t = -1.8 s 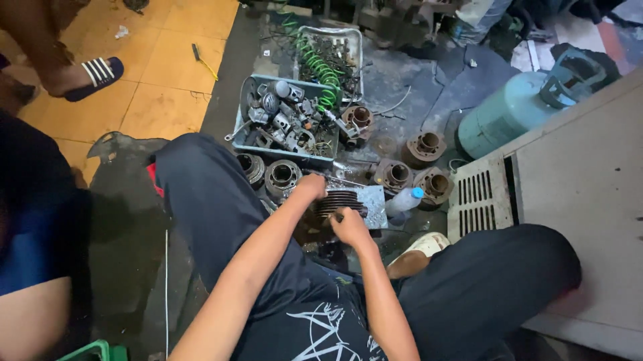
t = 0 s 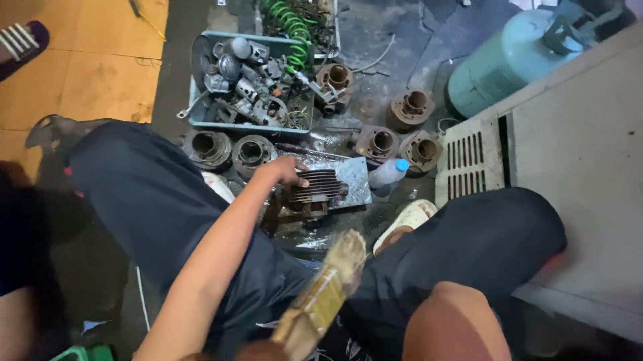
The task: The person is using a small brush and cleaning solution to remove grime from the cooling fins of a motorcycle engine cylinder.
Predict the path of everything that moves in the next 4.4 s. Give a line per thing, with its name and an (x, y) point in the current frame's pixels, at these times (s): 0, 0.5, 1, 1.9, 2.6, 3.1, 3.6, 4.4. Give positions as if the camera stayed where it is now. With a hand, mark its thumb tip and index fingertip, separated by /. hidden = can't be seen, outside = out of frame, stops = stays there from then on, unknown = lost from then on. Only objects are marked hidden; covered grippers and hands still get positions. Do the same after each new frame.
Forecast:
small wooden-handled brush: hidden (331, 168) (348, 181) (357, 177) (342, 181) (345, 182) (344, 179) (356, 176)

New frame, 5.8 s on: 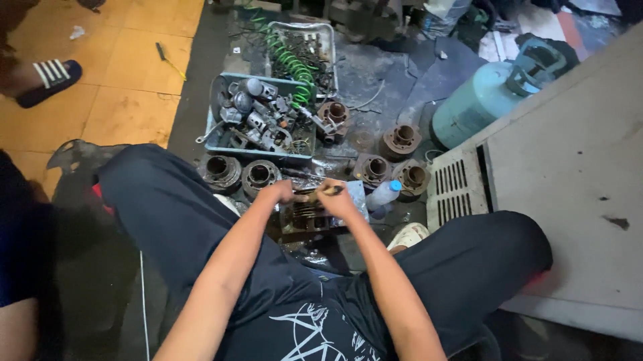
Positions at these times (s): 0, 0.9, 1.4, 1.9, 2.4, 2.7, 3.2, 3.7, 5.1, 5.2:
small wooden-handled brush: (321, 193) (341, 188) (346, 187) (341, 189) (336, 187) (345, 187) (354, 186) (345, 186) (350, 185) (350, 187)
right hand: (317, 193)/(318, 193) (335, 186)/(335, 185) (341, 182)/(340, 186) (337, 185)/(337, 187) (334, 185)/(333, 188) (340, 187)/(341, 189) (347, 184)/(349, 180) (341, 185)/(342, 184) (346, 184)/(347, 184) (349, 185)/(349, 186)

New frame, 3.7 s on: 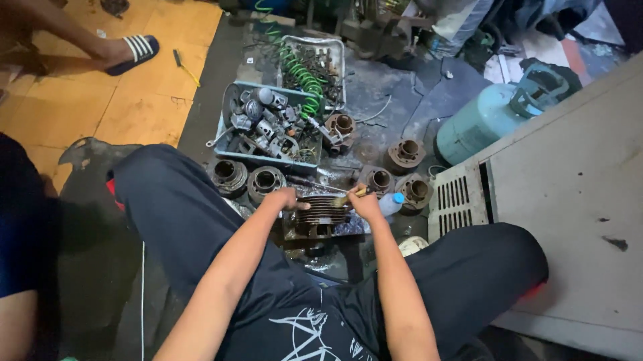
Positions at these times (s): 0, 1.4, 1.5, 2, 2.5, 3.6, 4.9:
finned engine cylinder: (321, 214) (324, 213) (321, 214) (319, 216) (318, 217) (328, 187) (300, 189)
small wooden-handled brush: (351, 197) (356, 196) (356, 197) (335, 194) (345, 194) (362, 189) (327, 191)
left hand: (306, 209)/(295, 202) (310, 208)/(294, 201) (311, 208)/(296, 201) (299, 217)/(291, 206) (315, 214)/(301, 202) (326, 213)/(352, 177) (305, 195)/(282, 178)
right hand: (347, 194)/(348, 194) (352, 194)/(353, 194) (355, 195)/(355, 197) (330, 190)/(332, 192) (342, 190)/(342, 194) (354, 185)/(354, 190) (313, 187)/(309, 191)

